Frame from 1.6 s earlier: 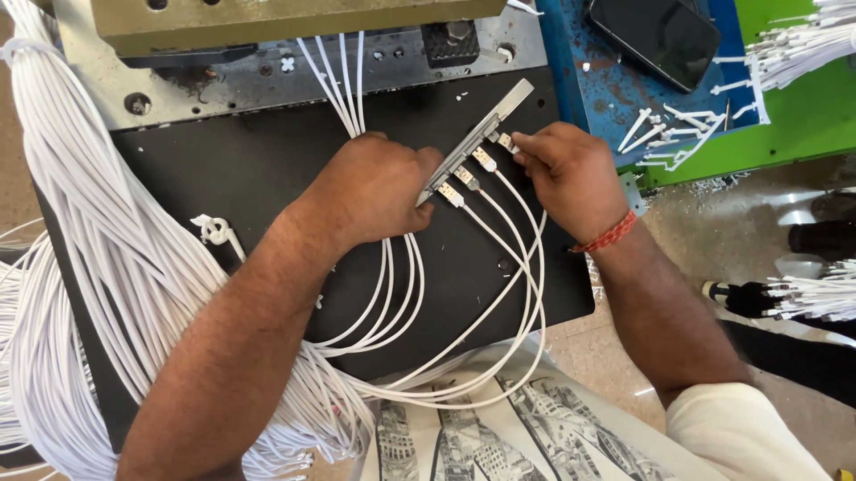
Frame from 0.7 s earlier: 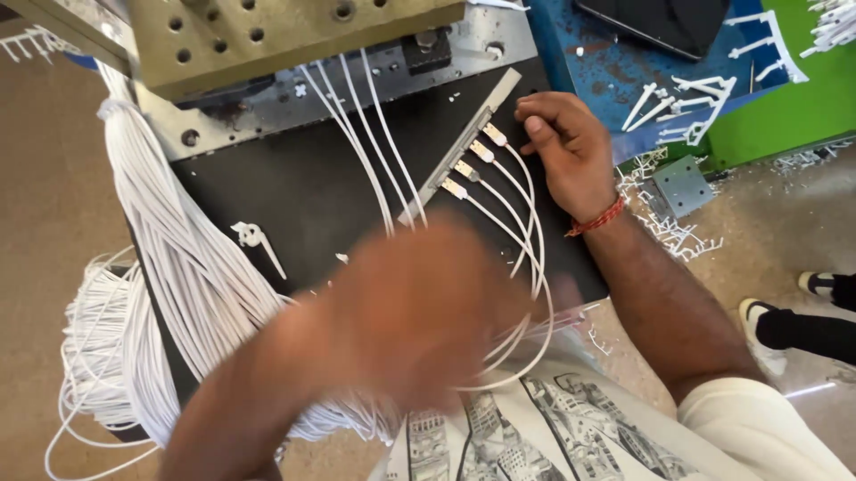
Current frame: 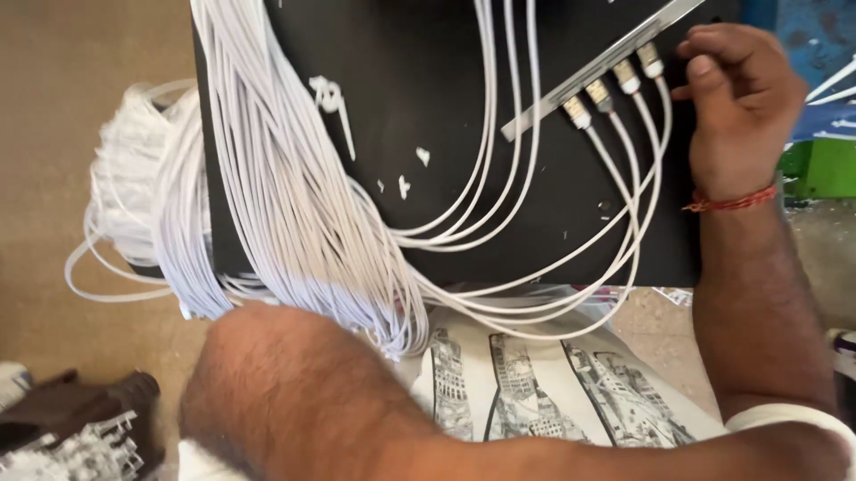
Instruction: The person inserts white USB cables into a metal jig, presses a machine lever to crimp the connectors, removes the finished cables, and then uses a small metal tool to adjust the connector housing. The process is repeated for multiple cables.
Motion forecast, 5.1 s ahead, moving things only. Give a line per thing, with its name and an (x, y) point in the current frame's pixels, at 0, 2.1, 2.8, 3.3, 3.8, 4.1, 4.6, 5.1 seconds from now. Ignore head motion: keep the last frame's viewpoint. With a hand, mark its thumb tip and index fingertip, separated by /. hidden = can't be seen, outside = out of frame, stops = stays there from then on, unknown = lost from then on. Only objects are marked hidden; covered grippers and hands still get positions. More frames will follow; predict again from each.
metal jig bar: hidden hidden hidden hidden hidden outside outside (601, 49)
bunch of four white USB cables: (504, 154) (504, 154) (504, 154) (504, 154) (504, 154) (535, 128) (538, 247) (312, 366)
left hand: (642, 224)/(617, 187) (496, 35)/(465, 46) (513, 28)/(479, 13) (509, 17)/(475, 9) (511, 11)/(475, 7) outside/(480, 0) (559, 156)/(582, 199) (256, 352)/(274, 366)
right hand: (706, 50)/(704, 36) outside outside outside outside outside (734, 8)/outside (630, 39)/outside

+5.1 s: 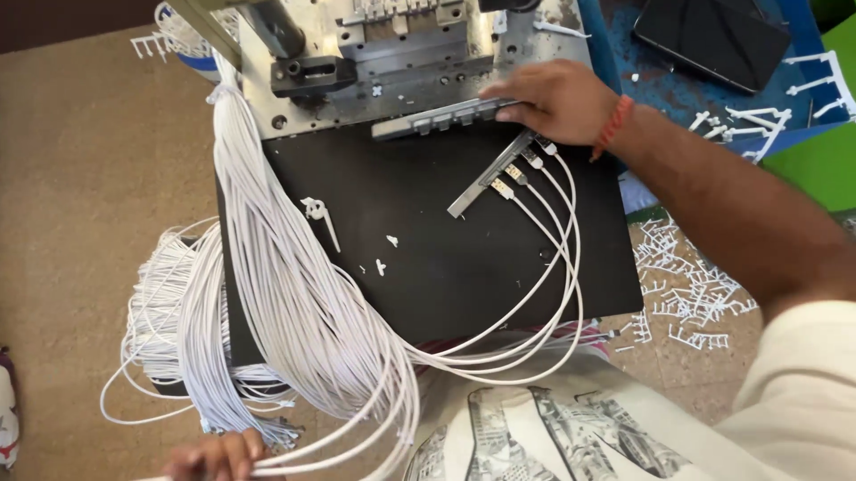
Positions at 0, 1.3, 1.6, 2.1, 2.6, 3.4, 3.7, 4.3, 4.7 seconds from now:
bunch of four white USB cables: (567, 274) (467, 203) (470, 207) (484, 205) (479, 202) (504, 209) (505, 212) (510, 210) (499, 208)
left hand: (256, 435)/(275, 448) (447, 69)/(456, 97) (439, 72)/(457, 91) (435, 76)/(436, 75) (430, 74)/(430, 71) (453, 85)/(426, 62) (453, 85)/(431, 61) (447, 90)/(419, 58) (415, 80)/(409, 65)
right hand: (499, 116)/(484, 90) outside outside (454, 15)/(459, 8) (477, 46)/(478, 56) (467, 18)/(479, 21) (448, 19)/(461, 22) (447, 12)/(452, 10) (430, 28)/(423, 5)

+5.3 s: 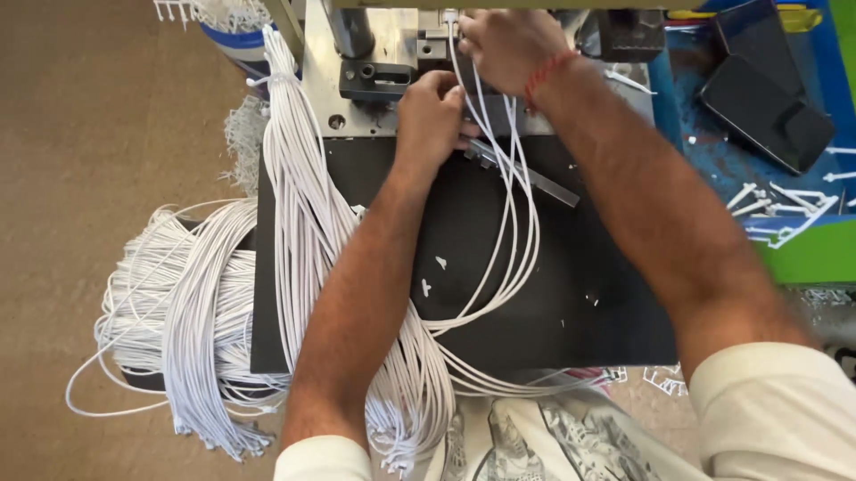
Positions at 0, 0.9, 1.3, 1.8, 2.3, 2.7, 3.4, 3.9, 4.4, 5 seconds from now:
bunch of four white USB cables: hidden (523, 370) (523, 370) (523, 370) (523, 370) (523, 370) (514, 375) (493, 373) (501, 371) (652, 339)
left hand: (460, 91)/(461, 83) (318, 381)/(292, 359) unknown
right hand: (464, 48)/(464, 30) (651, 369)/(664, 317) (622, 190)/(637, 118) (452, 64)/(481, 2) (513, 118)/(508, 47) (618, 358)/(639, 316) (561, 381)/(551, 356) (535, 391)/(531, 382) (535, 391)/(528, 376) (748, 346)/(703, 295)

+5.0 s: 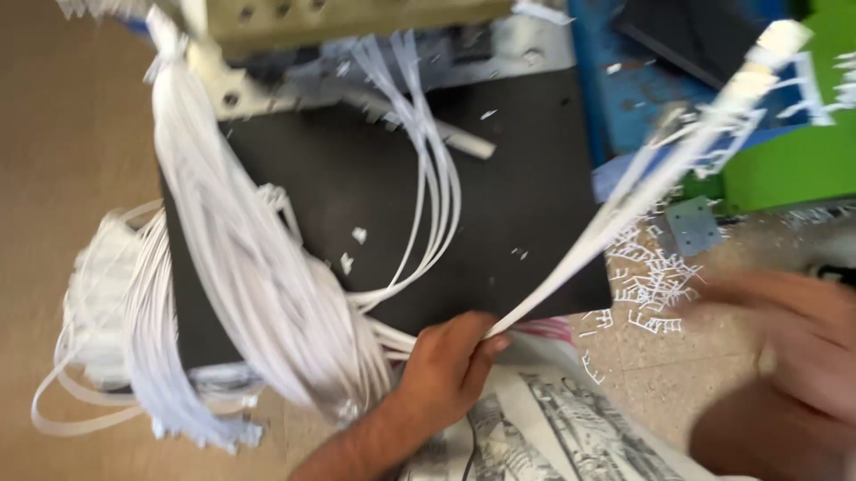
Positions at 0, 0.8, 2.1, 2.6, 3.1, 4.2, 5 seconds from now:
bunch of four white USB cables: (528, 305) (576, 301) (534, 282) (539, 254) (519, 236) (520, 247) (557, 265)
left hand: (502, 341)/(494, 333) (513, 146)/(539, 97) (372, 86)/(370, 96) (471, 180)/(473, 143) (467, 195)/(464, 180) (423, 138)/(416, 134) (455, 181)/(455, 170)
right hand: (662, 298)/(622, 248) (531, 220)/(491, 221) (484, 218)/(463, 224) (490, 203)/(475, 221) (491, 201)/(491, 214) (479, 202)/(478, 213) (482, 200)/(478, 212)

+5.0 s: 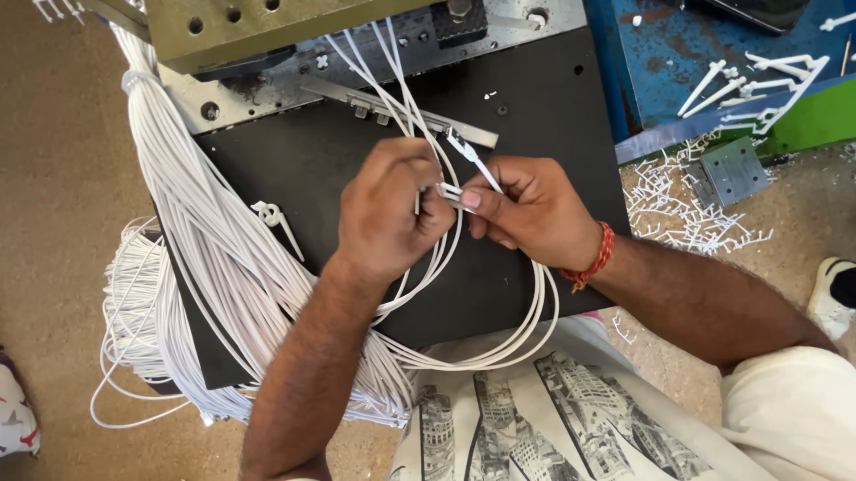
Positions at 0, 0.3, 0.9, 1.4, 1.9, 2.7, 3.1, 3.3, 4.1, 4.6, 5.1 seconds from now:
bunch of four white USB cables: (540, 307) (536, 285) (519, 284) (509, 286) (473, 297) (482, 293) (489, 292) (485, 289) (479, 288) (475, 290) (489, 286)
small metal blade: hidden hidden hidden hidden (506, 80) (494, 103) (502, 105) (490, 69) (429, 130) (435, 136) (468, 102)
left hand: (436, 183)/(434, 174) (435, 164)/(451, 141) (471, 178)/(484, 164) (432, 174)/(453, 173) (417, 157)/(443, 140) (399, 138)/(423, 119) (401, 139)/(397, 102) (404, 139)/(414, 128) (421, 148)/(428, 157) (424, 155)/(431, 161) (429, 155)/(440, 153)
right hand: (471, 197)/(469, 208) (491, 156)/(474, 161) (478, 160)/(456, 186) (506, 27)/(505, 0) (507, 70)/(507, 44) (515, 108)/(507, 96) (520, 109)/(512, 93) (499, 83)/(489, 87) (435, 124)/(427, 115) (440, 138)/(439, 127) (477, 113)/(475, 108)

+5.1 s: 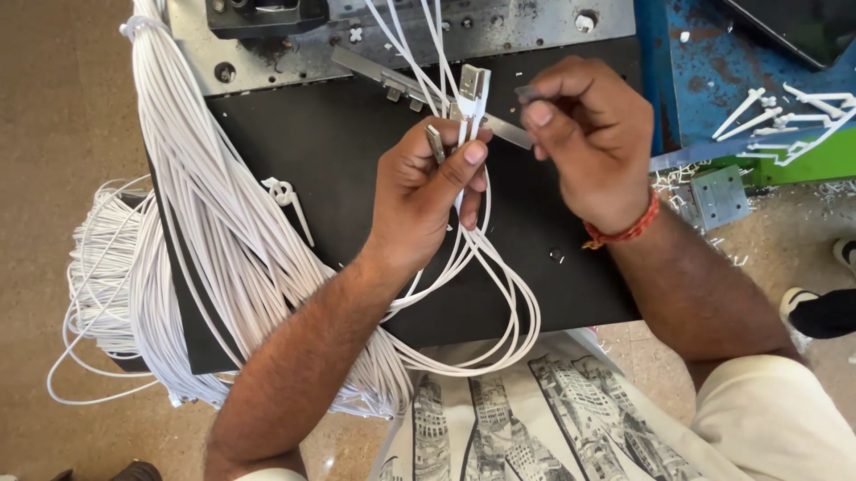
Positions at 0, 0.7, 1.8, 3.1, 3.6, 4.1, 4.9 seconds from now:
bunch of four white USB cables: (522, 301) (524, 308) (510, 303) (504, 295) (511, 296) stops
small metal blade: (531, 94) hidden (483, 120) (555, 84) (518, 140) hidden hidden
left hand: (474, 147)/(483, 146) (490, 154)/(519, 152) (460, 133)/(471, 152) (475, 144)/(472, 140) (490, 163)/(483, 168) (483, 165)/(498, 164) (493, 165)/(476, 160)
right hand: (541, 108)/(536, 102) (538, 90)/(539, 76) (486, 131)/(496, 127) (534, 112)/(520, 93) (518, 145)/(514, 151) (533, 131)/(511, 118) (510, 152)/(509, 158)

